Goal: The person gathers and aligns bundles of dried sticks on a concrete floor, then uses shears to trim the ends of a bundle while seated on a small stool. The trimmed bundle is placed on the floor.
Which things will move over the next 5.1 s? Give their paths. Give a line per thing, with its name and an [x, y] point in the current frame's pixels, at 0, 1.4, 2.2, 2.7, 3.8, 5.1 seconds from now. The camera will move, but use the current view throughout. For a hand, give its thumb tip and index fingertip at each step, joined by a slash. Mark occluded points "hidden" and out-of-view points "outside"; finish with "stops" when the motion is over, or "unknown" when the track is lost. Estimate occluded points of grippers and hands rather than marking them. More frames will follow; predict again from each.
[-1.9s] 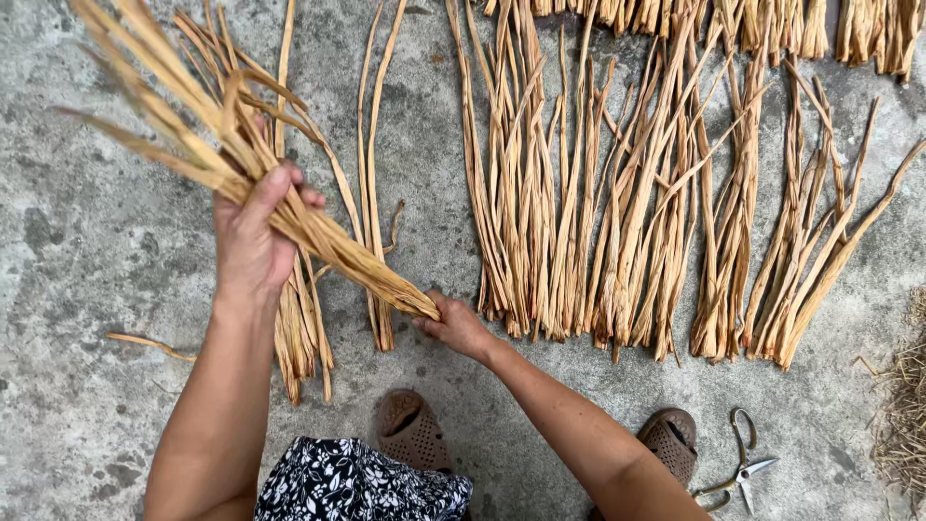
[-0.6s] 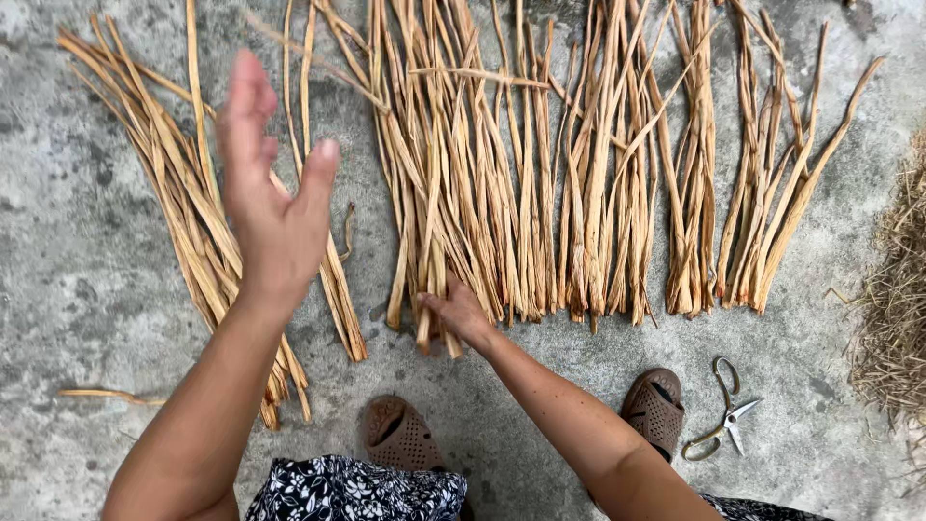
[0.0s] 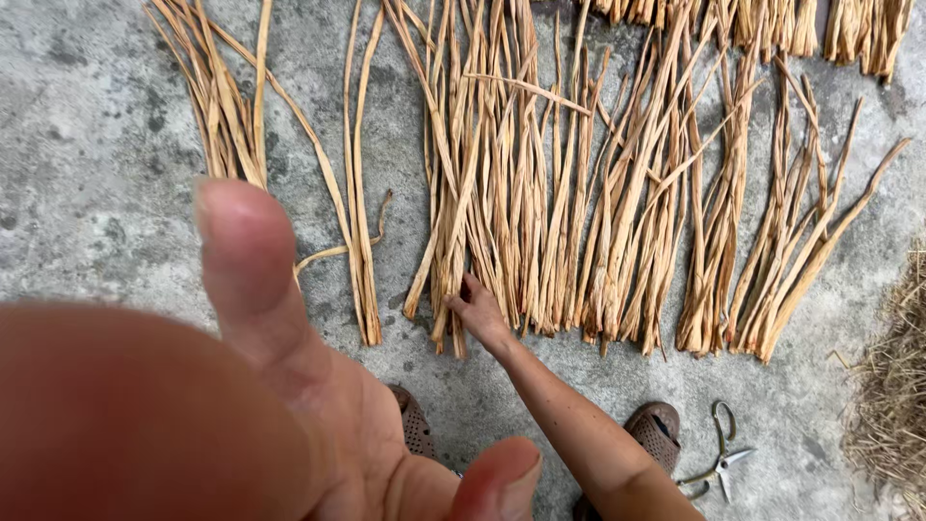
handful of dried stalks: [457, 181] [459, 172] [453, 193] [460, 194] [467, 175] [436, 207]
few long dried stalks: [354, 188] [354, 188] [354, 188] [354, 188] [354, 188] [386, 205]
left hand: [351, 387]/[234, 292] [219, 325]/[65, 253] [433, 238]/[415, 230] [411, 253]/[409, 245] [438, 281]/[432, 228] [396, 293]/[370, 287]
right hand: [445, 298]/[464, 273] [447, 300]/[466, 277] [435, 286]/[454, 279] [455, 280]/[456, 278] [479, 276]/[481, 263] [417, 303]/[414, 271]

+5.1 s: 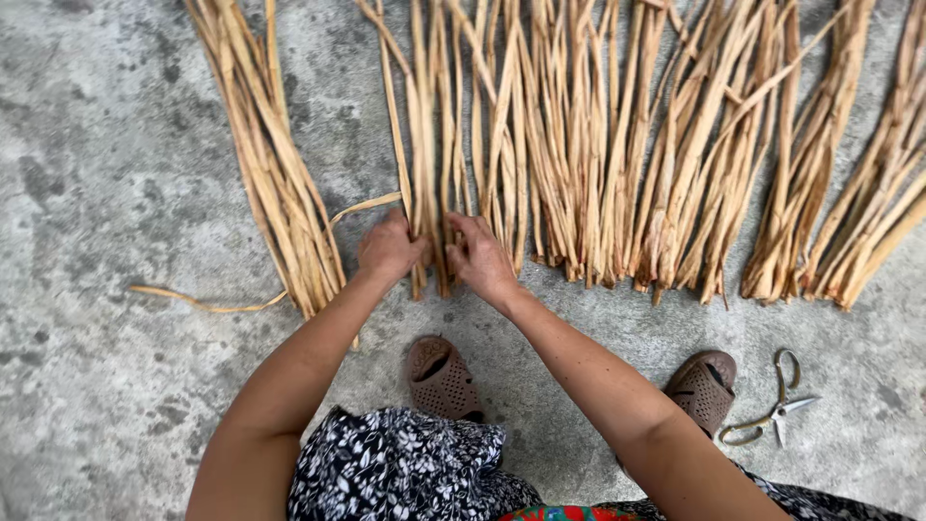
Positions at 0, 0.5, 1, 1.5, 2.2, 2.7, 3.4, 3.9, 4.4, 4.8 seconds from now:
loose bunch of dried stalks: [272, 166] [259, 166] [214, 170] [291, 166] [380, 147] [368, 168] [402, 149] [366, 119] stops
few long dried stalks: [415, 145] [406, 141] [445, 121] [452, 129] [452, 129] hidden hidden hidden hidden hidden
single bent dried stalk: [260, 305] [260, 305] [260, 305] [260, 305] [260, 305] [260, 305] [260, 305] [366, 327] [359, 308] [303, 364]
left hand: [433, 237]/[407, 231] [330, 204]/[253, 178] [255, 219]/[242, 208] [326, 188]/[261, 164] [416, 205]/[403, 187] [360, 202]/[324, 176] [370, 255]/[341, 240] [370, 303]/[351, 284] [371, 309]/[361, 300] [314, 349]/[311, 363]
right hand: [455, 248]/[450, 214] [434, 271]/[419, 234] [459, 246]/[451, 212] [456, 246]/[449, 220] [431, 242]/[437, 223] [457, 247]/[461, 223] [410, 314]/[392, 286] [401, 314]/[366, 286] [410, 302]/[375, 271] [402, 296]/[365, 253]

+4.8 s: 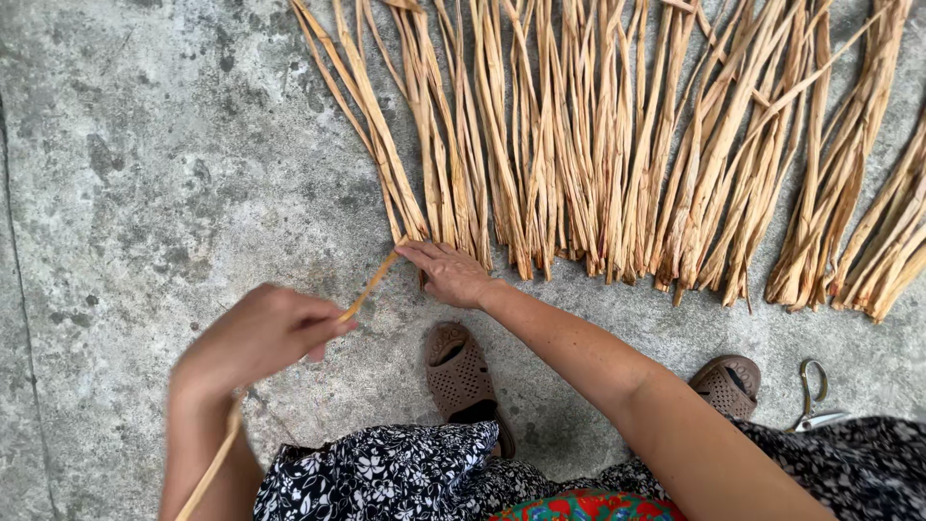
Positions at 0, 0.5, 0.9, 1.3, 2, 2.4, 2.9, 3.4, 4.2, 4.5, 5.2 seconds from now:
single bent dried stalk: [347, 314] [358, 434] [430, 51] [473, 107] [462, 198] hidden hidden hidden hidden hidden hidden
left hand: [343, 330]/[338, 344] [306, 448]/[314, 442] [352, 15]/[367, 43] outside [471, 125]/[447, 65] [512, 279]/[542, 232] [506, 285]/[530, 243] [503, 262]/[519, 225] [502, 268]/[528, 239] [499, 280]/[528, 250] [505, 276]/[521, 273]
right hand: [426, 290]/[393, 246] [396, 297]/[410, 224] [503, 248]/[451, 256] [486, 212]/[485, 199] [528, 190]/[534, 164] [629, 64]/[652, 20] outside [660, 170]/[697, 130] [749, 288]/[780, 264] [732, 275]/[760, 256] [598, 293]/[621, 260]

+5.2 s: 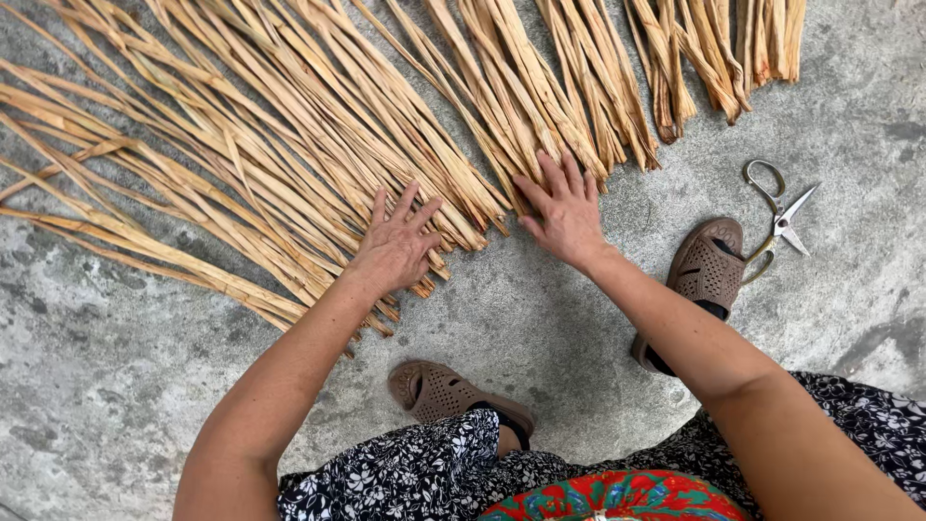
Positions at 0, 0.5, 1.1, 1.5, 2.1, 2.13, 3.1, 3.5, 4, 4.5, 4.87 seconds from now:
loose bunch of dried stalks: [195, 224] [195, 224] [213, 233] [208, 221] [166, 209] stops
metal shears: [780, 223] [780, 223] [780, 223] [780, 223] [780, 223] [780, 223] [780, 223] [781, 213] [772, 193] [866, 14] outside
left hand: [423, 265]/[437, 248] [421, 308]/[425, 270] [322, 266]/[234, 256] [321, 270]/[253, 244] [369, 296]/[375, 292] [365, 294]/[373, 292] [401, 311]/[407, 273] [387, 291]/[396, 263] [374, 281]/[382, 256] [342, 248]/[341, 217] [147, 175]/[105, 99]
right hand: [518, 214]/[517, 169] [473, 242]/[468, 202] [469, 254]/[465, 233] [402, 300]/[391, 287] [434, 238]/[422, 217] [435, 235]/[424, 213] [600, 109]/[609, 79] [754, 202]/[813, 204] [760, 199]/[785, 191] [797, 11]/outside outside

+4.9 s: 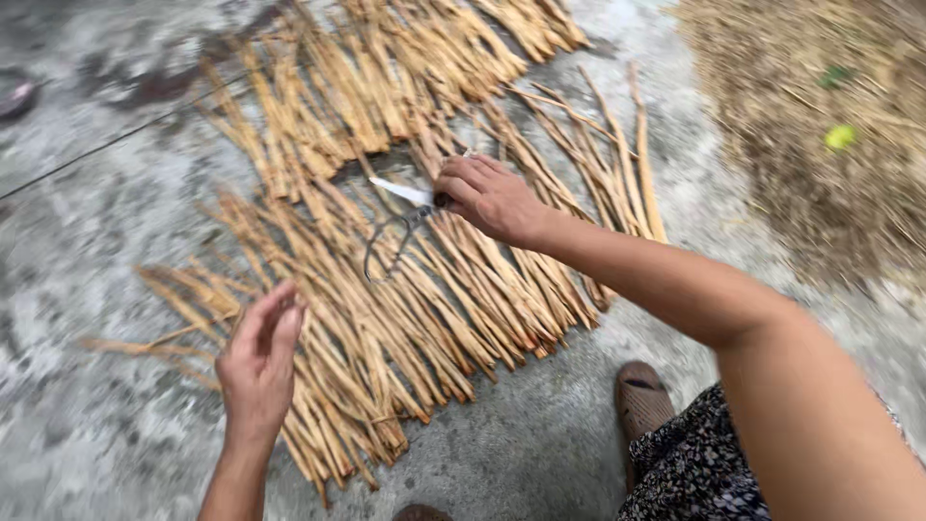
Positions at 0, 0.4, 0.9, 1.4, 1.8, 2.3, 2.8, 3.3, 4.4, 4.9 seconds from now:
metal shears: [420, 211] [421, 263] [430, 161] [434, 180] [449, 185] [480, 187] [489, 259] [561, 408] outside hidden
left hand: [299, 315]/[293, 283] [413, 303]/[417, 276] [398, 222]/[401, 197] [428, 236]/[411, 206] [469, 255]/[428, 201] [379, 249]/[361, 221] [402, 270]/[391, 253] [422, 341]/[420, 330] unknown
right hand: [446, 206]/[436, 180] [438, 261]/[431, 232] [453, 211]/[450, 167] [442, 244]/[438, 184] [450, 248]/[437, 196] [494, 228]/[476, 197] [503, 282]/[496, 276] [543, 416]/[545, 388] outside outside

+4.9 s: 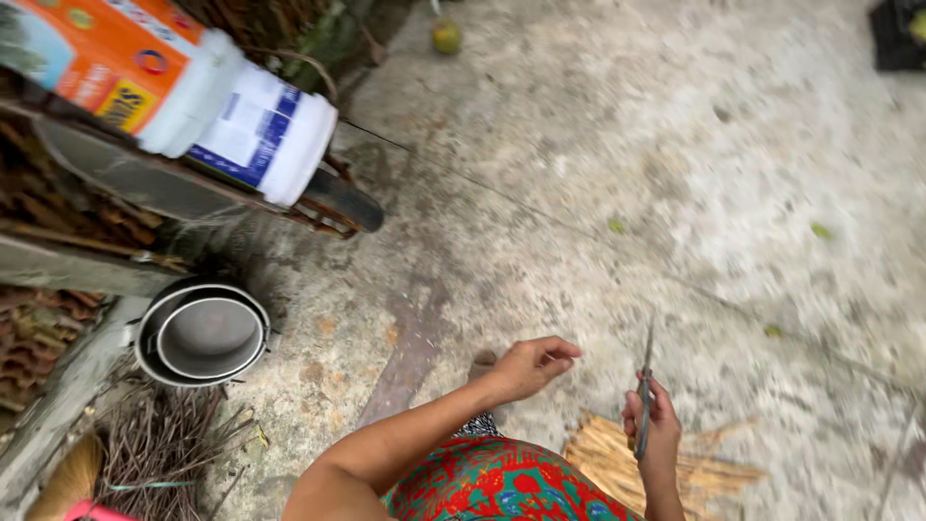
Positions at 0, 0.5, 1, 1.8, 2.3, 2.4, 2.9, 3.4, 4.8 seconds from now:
metal shears: [644, 384] [613, 280] [628, 208] [549, 68] outside outside outside outside outside
left hand: [571, 364]/[576, 355] [569, 288]/[574, 278] [556, 243]/[557, 234] [477, 85]/[477, 80] [438, 20]/[435, 16] [433, 4]/[429, 0] outside outside outside
right hand: [629, 395]/[640, 375] [603, 294]/[606, 273] [622, 223]/[617, 207] [548, 77]/[541, 74] outside outside outside outside outside

